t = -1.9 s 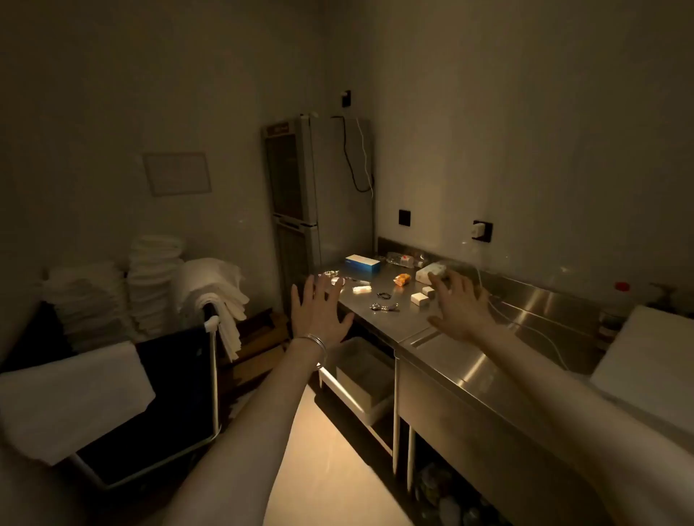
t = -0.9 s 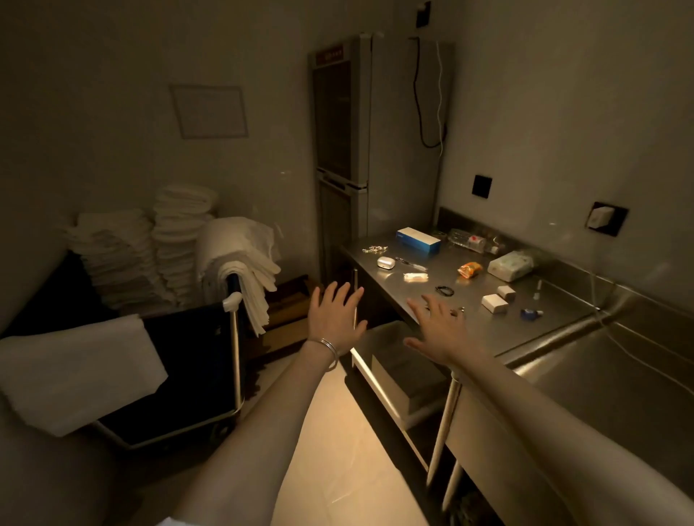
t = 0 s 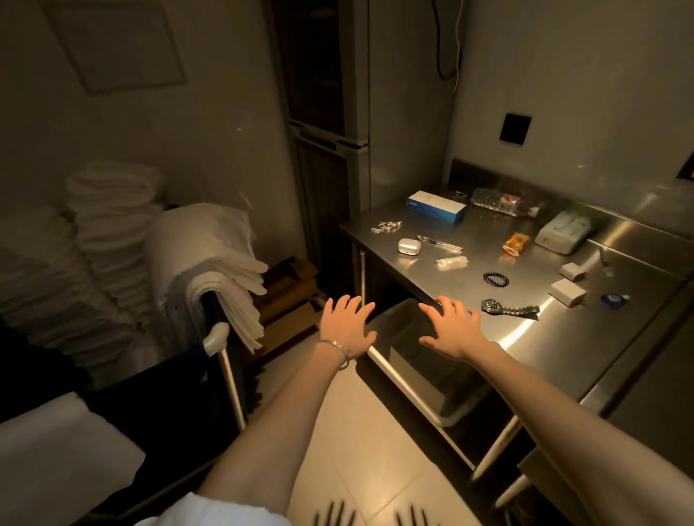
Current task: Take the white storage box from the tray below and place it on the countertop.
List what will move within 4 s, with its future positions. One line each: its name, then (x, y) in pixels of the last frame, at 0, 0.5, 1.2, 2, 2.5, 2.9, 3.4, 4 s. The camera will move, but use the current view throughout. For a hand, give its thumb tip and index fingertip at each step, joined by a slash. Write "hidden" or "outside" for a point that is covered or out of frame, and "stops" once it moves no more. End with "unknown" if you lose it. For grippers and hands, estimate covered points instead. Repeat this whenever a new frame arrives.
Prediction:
white storage box: (432, 367) (432, 367) (432, 367) (432, 367) (432, 358) (435, 359) (411, 361) (367, 313)
left hand: (376, 327)/(373, 298) (373, 295)/(375, 274) (373, 321)/(384, 303) (408, 380)/(407, 371) (412, 380)/(408, 376) (410, 375)/(417, 366) (375, 372)/(385, 362) (348, 302)/(359, 293)
right hand: (417, 334)/(420, 299) (405, 304)/(409, 276) (400, 336)/(412, 312) (425, 390)/(430, 381) (430, 390)/(434, 382) (436, 392)/(440, 375) (414, 403)/(419, 385) (374, 317)/(383, 311)

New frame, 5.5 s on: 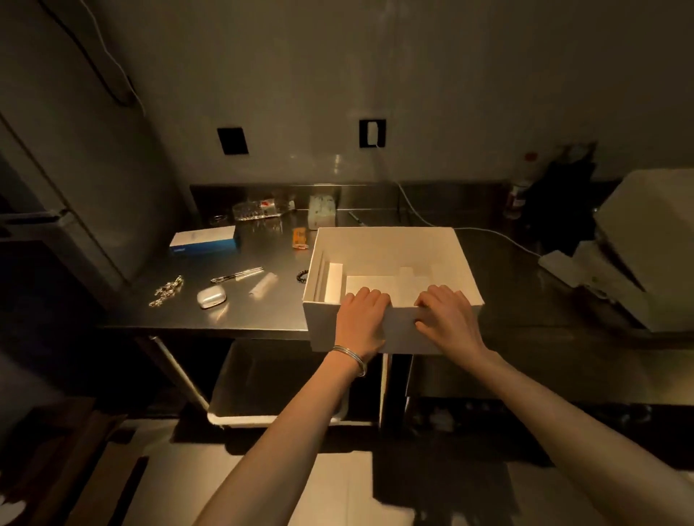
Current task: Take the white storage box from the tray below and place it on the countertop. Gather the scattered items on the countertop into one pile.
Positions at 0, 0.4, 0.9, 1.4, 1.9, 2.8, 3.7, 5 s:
white storage box: (388, 284) (407, 298) (392, 295) (407, 300) (406, 289) (391, 283) stops
silver mouse-like case: (211, 296) (211, 296) (211, 296) (211, 296) (211, 296) (211, 296) (211, 296) (254, 281)
silver chain: (166, 291) (166, 291) (166, 291) (166, 291) (166, 291) (166, 291) (166, 291) (271, 278)
black and clear pen: (237, 274) (237, 274) (237, 274) (237, 274) (237, 274) (237, 274) (237, 274) (268, 265)
small clear plastic packet: (264, 285) (264, 285) (264, 285) (264, 285) (264, 285) (264, 285) hidden (255, 257)
left hand: (381, 329)/(383, 311) (417, 344)/(419, 324) (407, 329)/(405, 311) (453, 336)/(447, 314) (466, 327)/(461, 306) (302, 301)/(288, 294) (212, 286)/(188, 269) (260, 279)/(254, 254)
right hand: (414, 317)/(417, 307) (446, 319)/(446, 308) (433, 316)/(434, 304) (465, 309)/(463, 297) (466, 287)/(463, 282) (328, 298)/(316, 274) (241, 283)/(237, 257) (269, 285)/(282, 261)

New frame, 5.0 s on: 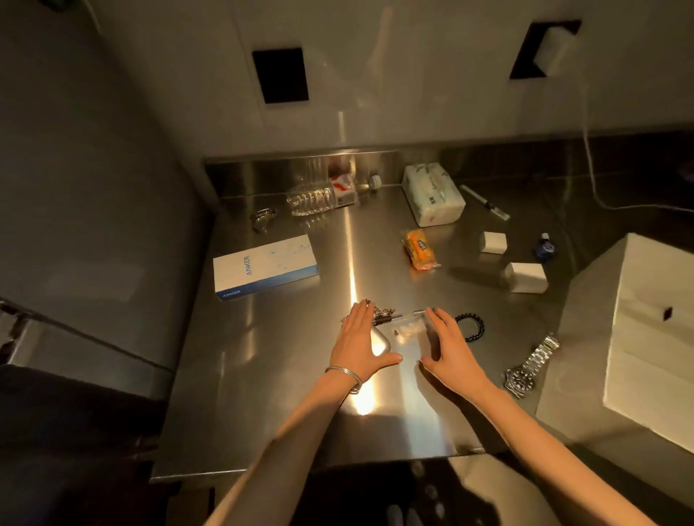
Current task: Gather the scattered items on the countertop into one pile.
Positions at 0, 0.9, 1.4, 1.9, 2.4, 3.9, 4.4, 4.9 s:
silver mouse-like case: (377, 342) (380, 291) (368, 297) stops
blue and white Anker box: (265, 267) (265, 267) (265, 267) (265, 267) (267, 263) (327, 259) (317, 263) (317, 263)
clear water bottle with red label: (327, 195) (327, 195) (327, 195) (327, 195) (327, 195) (350, 221) (368, 223) (343, 226)
silver chain: (377, 313) (388, 262) stops
black and clear pen: (399, 316) (377, 278) stops
small clear plastic packet: (410, 330) (395, 315) (387, 308) stops
black bead bracelet: (468, 328) (468, 328) (470, 326) (402, 280) hidden (408, 287) stops
metal wristwatch: (530, 367) (530, 367) (517, 321) (417, 260) (420, 279) stops
metal bangle: (264, 218) (264, 218) (264, 218) (264, 218) (264, 218) (306, 236) (292, 246) (292, 246)
left hand: (404, 352)/(371, 298) (443, 329)/(442, 280) (438, 335)/(441, 290) (357, 298)/(344, 258) (296, 264)/(285, 237) (319, 232)/(310, 209) (396, 222)/(390, 189) (482, 213)/(489, 186)
right hand: (420, 359)/(426, 310) (470, 340)/(493, 301) (463, 344)/(495, 311) (393, 297)/(403, 255) (350, 261)/(341, 227) (370, 218)/(364, 201) (441, 222)/(445, 199) (511, 239)/(533, 217)

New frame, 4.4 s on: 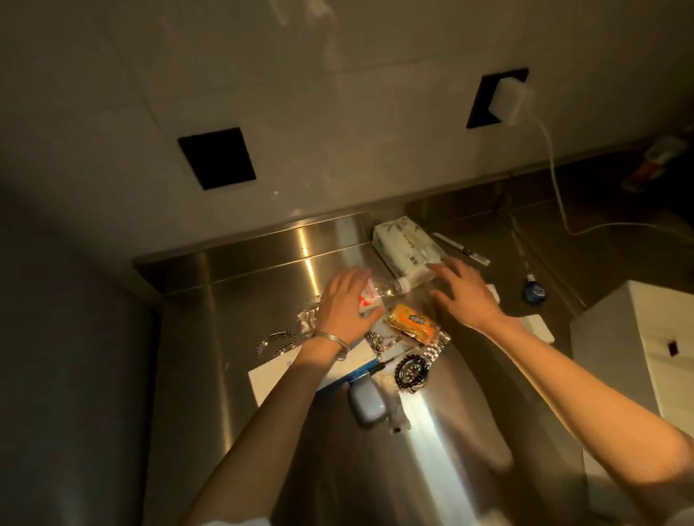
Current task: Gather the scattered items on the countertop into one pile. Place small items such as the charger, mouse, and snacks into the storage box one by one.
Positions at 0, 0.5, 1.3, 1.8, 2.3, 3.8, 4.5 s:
white storage box: (640, 369) (640, 369) (640, 369) (640, 369) (640, 369) outside outside
large white charger: (537, 329) (537, 329) (500, 356) (463, 378) (478, 384) stops
small white charger: (492, 293) (492, 293) (458, 304) (434, 315) stops
clear water bottle with red label: (349, 303) (319, 310) stops
soft tissue pack: (409, 248) (399, 243) (388, 250) (393, 256) (397, 265) stops
small blue bottle: (532, 291) hidden hidden (461, 330) stops
white and black pen: (462, 248) (462, 248) (440, 290) (438, 292) (446, 303) stops
left hand: (384, 304)/(368, 265) (468, 269)/(467, 237) (445, 288)/(446, 279) (430, 303)/(440, 278) (486, 385)/(479, 354) outside outside
right hand: (431, 291)/(428, 264) (502, 291)/(516, 261) (474, 317)/(473, 296) (461, 343)/(460, 311) (557, 410)/(530, 377) (533, 519)/(514, 505) (473, 525)/(455, 503)

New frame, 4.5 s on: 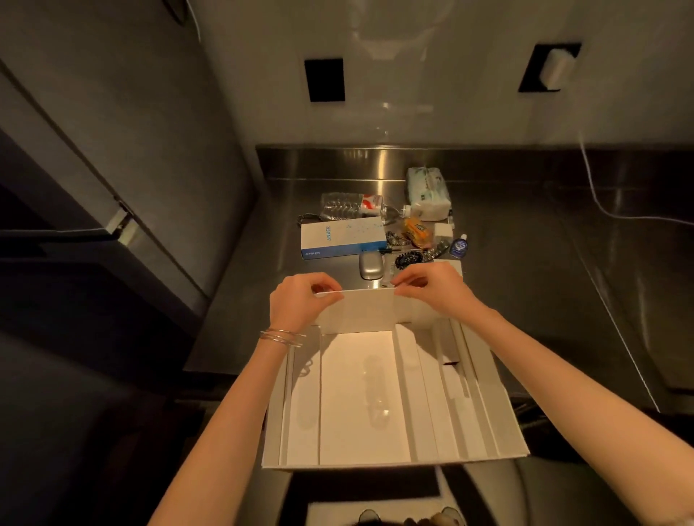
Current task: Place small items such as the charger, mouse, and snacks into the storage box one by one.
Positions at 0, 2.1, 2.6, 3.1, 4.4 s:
white storage box: (390, 377) (370, 357) (370, 363) (365, 367) (368, 360)
large white charger: (451, 267) (391, 310) (391, 302) stops
small white charger: (444, 231) (444, 231) (444, 231) (443, 231) (398, 317)
left hand: (342, 289)/(340, 288) (304, 273)/(302, 274) (303, 273)/(300, 272) (307, 273)/(306, 273) (307, 272)/(307, 273)
right hand: (396, 290)/(391, 281) (400, 312)/(386, 298) (399, 275)/(394, 262) (454, 232)/(445, 232) (393, 334)/(382, 307)

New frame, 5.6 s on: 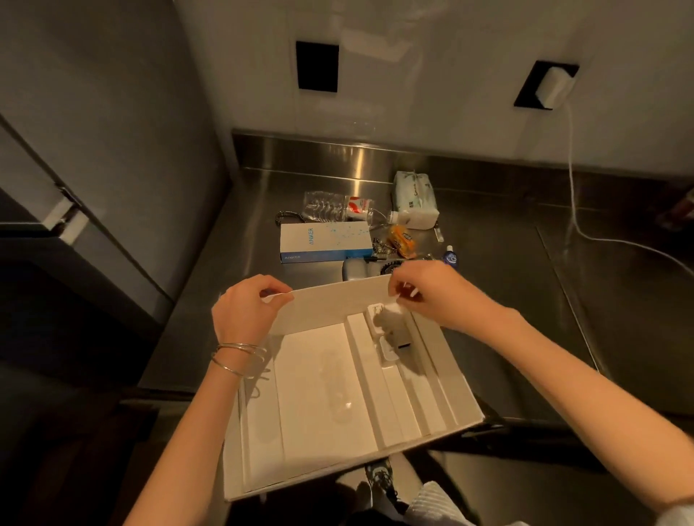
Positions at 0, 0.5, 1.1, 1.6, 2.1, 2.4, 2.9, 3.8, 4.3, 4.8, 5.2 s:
white storage box: (344, 382) (351, 374) (350, 375) (347, 376) (343, 379) (343, 378) (349, 379) (360, 359) stops
silver mouse-like case: (355, 269) (357, 276) (396, 246) (402, 378) (393, 378) (393, 377) (400, 361) stops
orange snack packet: (402, 242) (402, 242) (402, 242) (402, 242) (402, 242) (402, 242) (403, 241) (422, 246) (428, 389) stops
left hand: (290, 287)/(286, 286) (291, 286)/(288, 287) (292, 284)/(287, 285) (291, 282)/(287, 281) (290, 282)/(287, 281) (291, 283)/(287, 282) (289, 283)/(287, 283) (294, 274)/(291, 274) stops
right hand: (400, 301)/(390, 294) (366, 271)/(340, 272) (396, 267)/(384, 228) (408, 394)/(391, 369) (397, 394)/(385, 359) (399, 386)/(379, 353) (419, 252)/(420, 249) (424, 240)/(419, 216) (411, 391)/(420, 375) (420, 398)/(414, 374) (430, 403)/(401, 377)

